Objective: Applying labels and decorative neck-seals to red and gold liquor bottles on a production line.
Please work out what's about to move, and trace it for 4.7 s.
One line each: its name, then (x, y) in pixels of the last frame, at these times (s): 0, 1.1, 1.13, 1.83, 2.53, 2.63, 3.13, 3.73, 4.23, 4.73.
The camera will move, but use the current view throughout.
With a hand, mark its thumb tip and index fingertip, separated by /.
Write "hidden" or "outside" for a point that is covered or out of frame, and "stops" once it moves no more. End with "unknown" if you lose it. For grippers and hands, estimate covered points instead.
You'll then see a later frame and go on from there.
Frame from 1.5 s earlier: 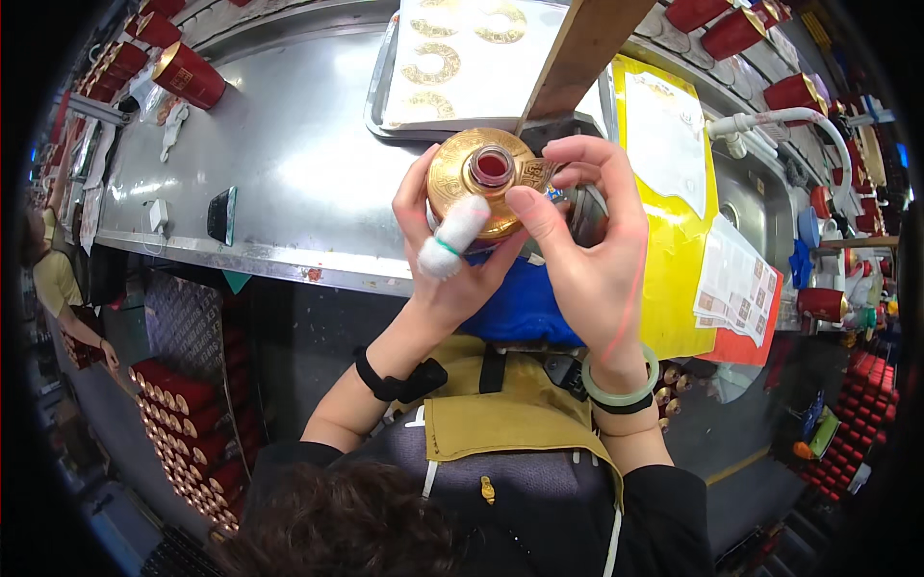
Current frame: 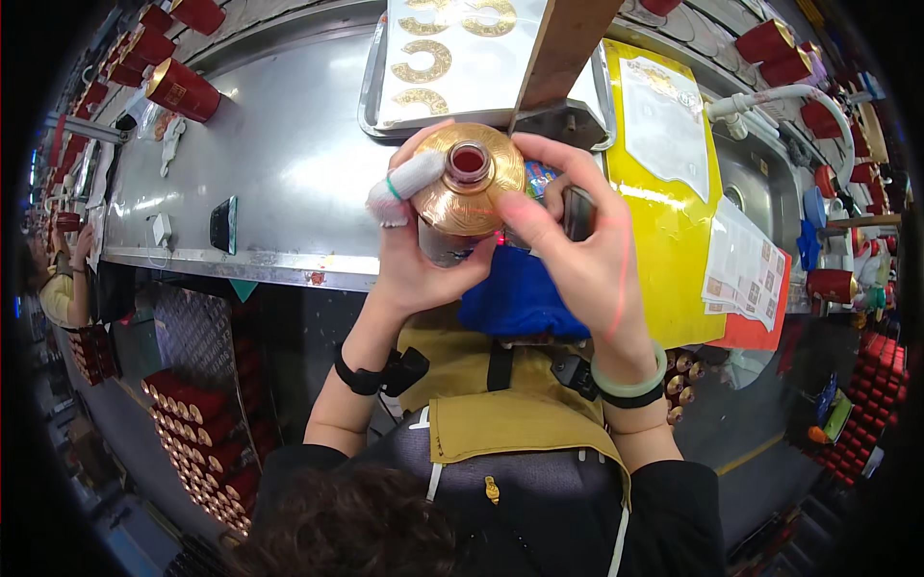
red bottle with gold shoulder: (465, 190) (472, 183) (472, 183) (474, 179) (472, 187) (479, 185) (481, 191) (482, 183) (482, 179) (484, 162)
dark green scraper: (575, 212) (566, 196) (566, 196) (567, 197) (579, 191) (586, 190) (603, 178) (479, 225) (482, 212) (535, 171)
left hand: (506, 250)/(441, 152) (453, 184)/(446, 125) (455, 185)/(445, 125) (465, 214)/(426, 141) (522, 239)/(426, 153) (518, 227)/(432, 151) (530, 222)/(469, 159) (526, 220)/(454, 150) (525, 219)/(455, 135) (530, 209)/(492, 157)
right hand: (491, 216)/(519, 148) (495, 185)/(501, 148) (495, 185)/(502, 146) (486, 202)/(504, 139) (522, 172)/(508, 144) (538, 156)/(509, 142) (584, 176)/(577, 131) (535, 256)/(503, 253) (546, 239)/(507, 243) (581, 180)/(552, 157)

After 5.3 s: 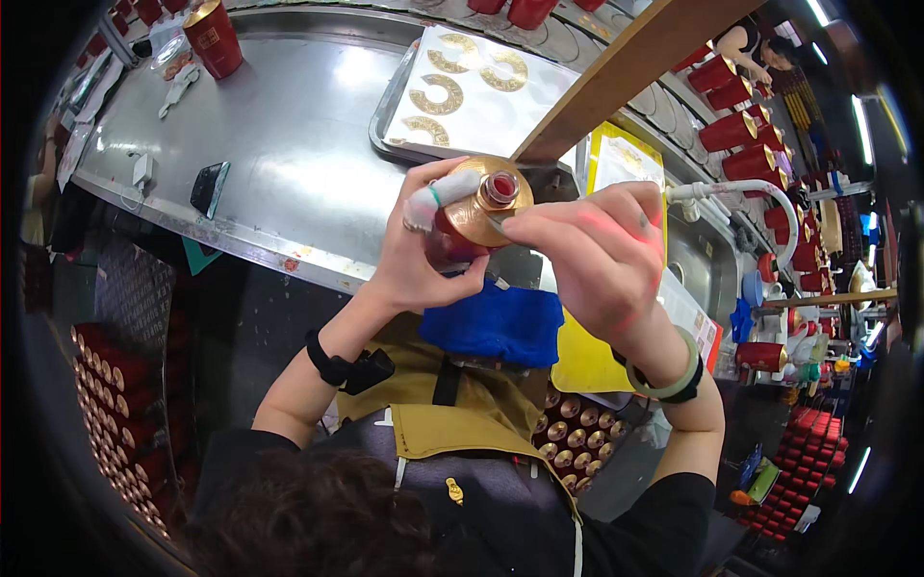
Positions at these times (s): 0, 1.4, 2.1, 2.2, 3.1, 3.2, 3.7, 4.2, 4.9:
red bottle with gold shoulder: (479, 209) (505, 224) (502, 221) (506, 222) (512, 224) (517, 222) (511, 225) stops
left hand: (496, 260)/(470, 174) (532, 254)/(493, 188) (534, 261)/(493, 187) (533, 253)/(491, 183) (536, 248)/(496, 191) (531, 245)/(492, 195) (535, 261)/(510, 190) (530, 255)/(505, 191) (529, 261)/(515, 188)
right hand: (531, 271)/(511, 256) (532, 282)/(514, 282) (542, 268)/(514, 266) (531, 291)/(502, 290) (539, 271)/(526, 272) (542, 272)/(530, 273) (545, 271)/(535, 270) (534, 284)/(517, 282) (543, 285)/(531, 288)

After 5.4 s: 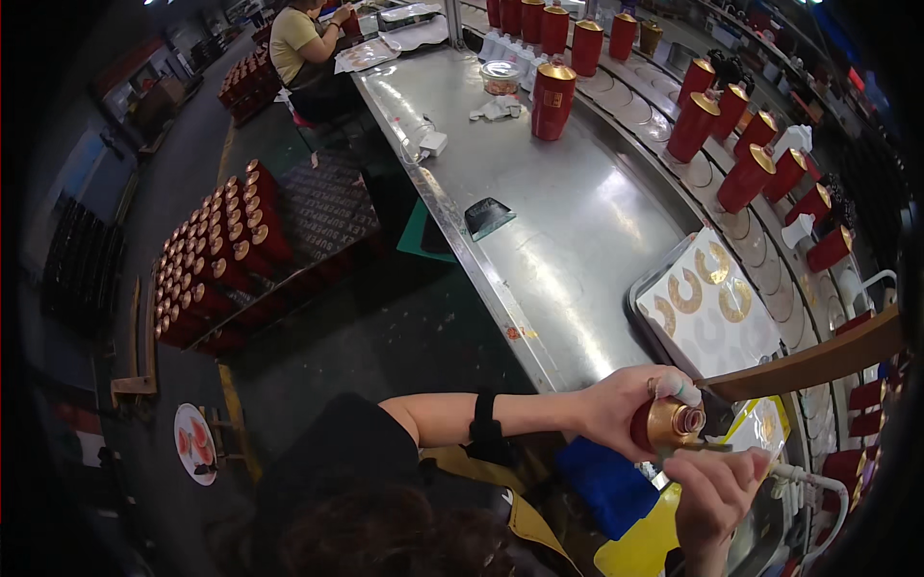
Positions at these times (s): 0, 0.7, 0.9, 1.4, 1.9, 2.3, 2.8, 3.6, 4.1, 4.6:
red bottle with gold shoulder: (664, 424) (638, 392) (637, 397) (637, 403) (643, 405) (646, 394) (651, 395) (659, 394) (666, 458) (656, 459)
dark green scraper: (693, 449) (673, 441) (703, 419) (665, 350) (711, 314) (692, 420) (689, 427) (685, 438) hidden hidden
left hand: (652, 459)/(693, 397) (642, 436)/(650, 362) (642, 437)/(649, 362) (635, 441)/(653, 369) (637, 447)/(659, 370) (637, 434)/(666, 362) (639, 429)/(674, 363) (648, 435)/(682, 351) (701, 438)/(695, 417) (689, 436)/(675, 420)
right hand: (672, 477)/(661, 478) (658, 445)/(673, 428) (703, 407)/(715, 392) (676, 348)/(666, 331) (709, 330)/(713, 308) (681, 453)/(682, 443) (674, 460)/(676, 450) (682, 457)/(681, 447) (656, 479)/(717, 457) (670, 465)/(708, 444)

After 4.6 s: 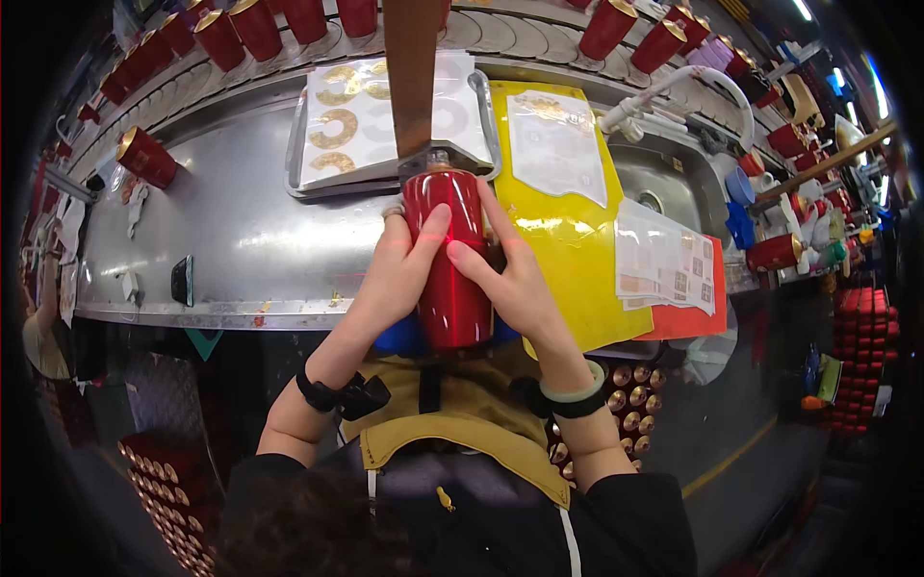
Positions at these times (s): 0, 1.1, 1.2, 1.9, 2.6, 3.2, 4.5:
dark green scraper: hidden (590, 150) (584, 144) (604, 143) (633, 141) (542, 198) (506, 217)
clear label with gold characters: (549, 108) (549, 108) (549, 108) (586, 169) (587, 143) (469, 273) (447, 245)
left hand: (440, 210)/(431, 211) (457, 271)/(426, 227) (458, 271)/(426, 226) (470, 269)/(445, 228) (446, 242)/(425, 208) (390, 214)/(408, 202) (468, 306)/(415, 229)
right hand: (454, 248)/(480, 189) (594, 152)/(583, 136) (588, 146)/(576, 128) (584, 150)/(613, 145) (600, 135)/(607, 131) (480, 213)/(485, 207) (457, 213)/(477, 196)

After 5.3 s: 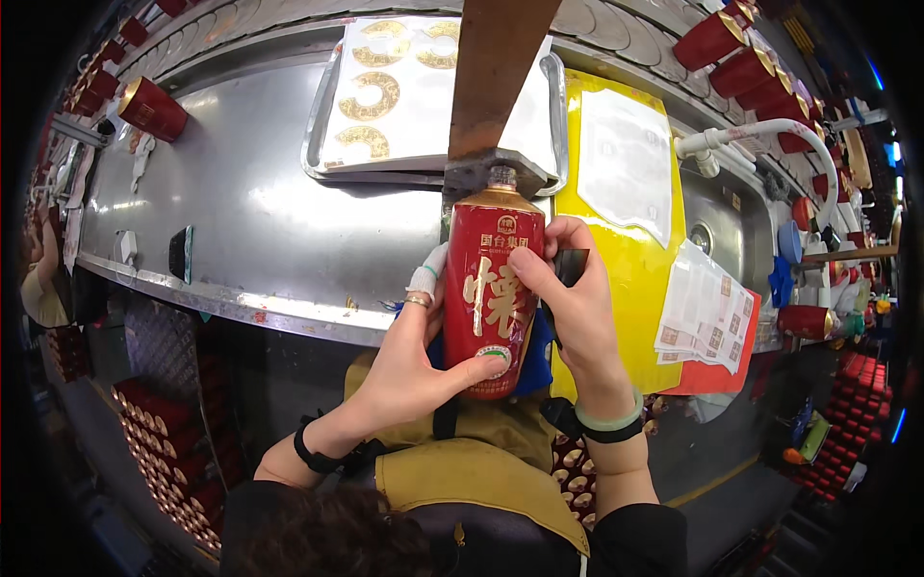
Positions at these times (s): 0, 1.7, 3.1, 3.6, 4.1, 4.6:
dark green scraper: (569, 268) (570, 268) (559, 299) (526, 405) (509, 415) (508, 413)
right hand: (509, 256)/(541, 234) (512, 255)/(542, 235) (525, 238)/(534, 211) (537, 390)/(536, 360) (515, 400)/(513, 374) (513, 398)/(514, 372)

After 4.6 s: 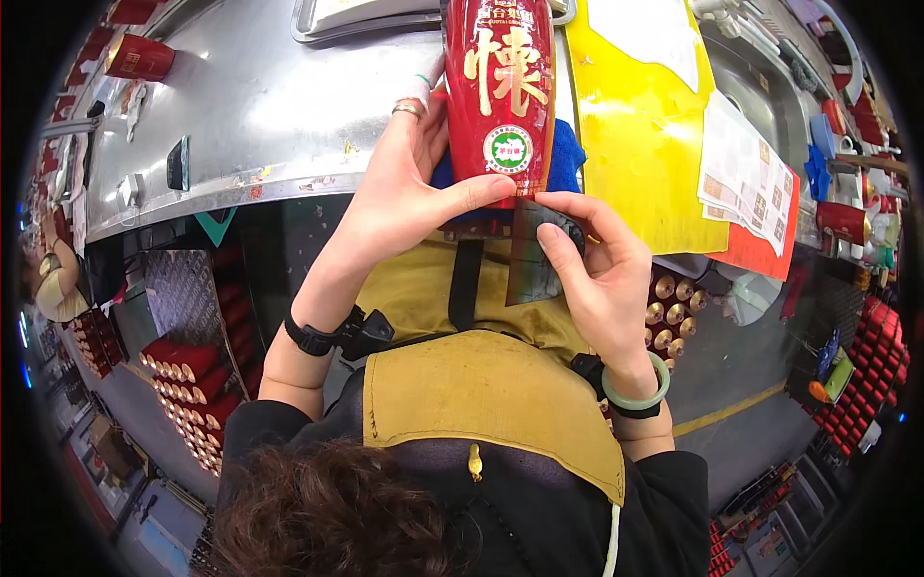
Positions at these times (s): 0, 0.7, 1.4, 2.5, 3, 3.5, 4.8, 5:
dark green scraper: (537, 251) (472, 56) (587, 79) (568, 178) (572, 182) (592, 115) (468, 64) outside
clear label with gold characters: (505, 85) (509, 110) (504, 96) (505, 92) (534, 94) (530, 92) (499, 118) (500, 97)
left hand: (510, 184)/(450, 58) (520, 200)/(449, 67) (499, 116)/(455, 56) (513, 217)/(458, 99) (503, 194)/(448, 86) (502, 188)/(440, 86) (475, 208)/(408, 82) (477, 205)/(402, 79)
right hand: (543, 231)/(540, 198) (521, 44)/(467, 23) (588, 69)/(600, 47) (574, 164)/(591, 135) (569, 172)/(591, 143) (594, 123)/(596, 85) (485, 71)/(471, 44) outside

